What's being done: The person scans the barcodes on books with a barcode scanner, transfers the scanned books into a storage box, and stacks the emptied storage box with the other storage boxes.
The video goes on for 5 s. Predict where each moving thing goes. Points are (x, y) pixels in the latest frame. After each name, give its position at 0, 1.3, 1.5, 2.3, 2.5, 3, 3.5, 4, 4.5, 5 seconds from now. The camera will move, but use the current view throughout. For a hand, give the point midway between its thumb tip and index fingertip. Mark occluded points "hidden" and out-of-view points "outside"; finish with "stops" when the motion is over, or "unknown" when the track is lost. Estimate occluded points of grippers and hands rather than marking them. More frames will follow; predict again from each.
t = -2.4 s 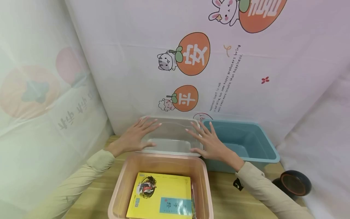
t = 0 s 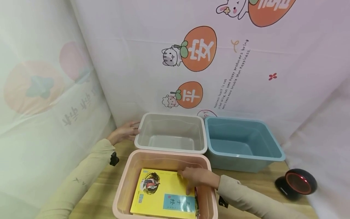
yellow book with blue title label: (165, 193) (163, 192) (163, 194) (167, 187) (169, 186) (163, 187) (175, 174) (199, 155) (237, 141) (259, 153)
right hand: (186, 186) (190, 181) (189, 185) (186, 165) (185, 169) (180, 171) (197, 155) (222, 134) (264, 123) (277, 131)

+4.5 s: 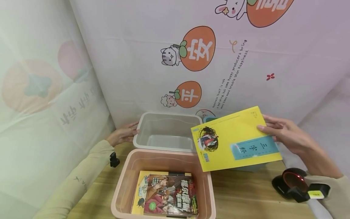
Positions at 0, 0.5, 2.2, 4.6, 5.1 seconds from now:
yellow book with blue title label: (235, 140) (257, 152) hidden (235, 132) (216, 129)
right hand: (261, 122) (275, 130) unknown

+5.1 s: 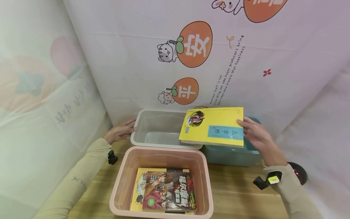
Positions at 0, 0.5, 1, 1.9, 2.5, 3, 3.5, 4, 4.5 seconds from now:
yellow book with blue title label: (213, 126) (195, 126) (179, 127) (166, 134) (166, 139) stops
right hand: (241, 118) (219, 115) (202, 117) (182, 124) (182, 125) (179, 129) (177, 138) (176, 160) (177, 166)

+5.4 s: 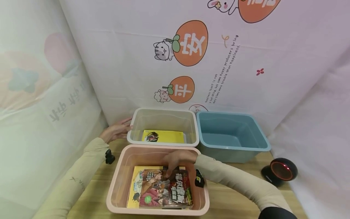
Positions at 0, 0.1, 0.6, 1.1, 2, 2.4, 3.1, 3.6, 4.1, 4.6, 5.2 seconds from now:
dark red illustrated detective book: (166, 189) (166, 189) (165, 188) (164, 190) (162, 191) (159, 185) (159, 173) (166, 162) (173, 151) (189, 146) (213, 143)
right hand: (169, 175) (170, 175) (178, 177) (179, 182) (180, 179) (174, 167) (171, 152) (180, 138) (189, 128) (206, 122) (230, 120)

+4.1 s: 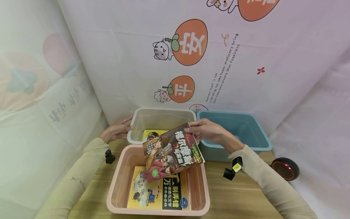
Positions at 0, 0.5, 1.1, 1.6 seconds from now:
dark red illustrated detective book: (173, 151) (189, 146) (213, 143) (237, 146)
right hand: (189, 128) (206, 121) (230, 120) (255, 123)

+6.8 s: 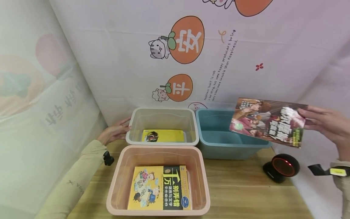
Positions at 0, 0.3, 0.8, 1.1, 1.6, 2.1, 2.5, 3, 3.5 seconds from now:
dark red illustrated detective book: hidden (244, 116) (205, 111) (180, 113) (161, 125) (168, 137) stops

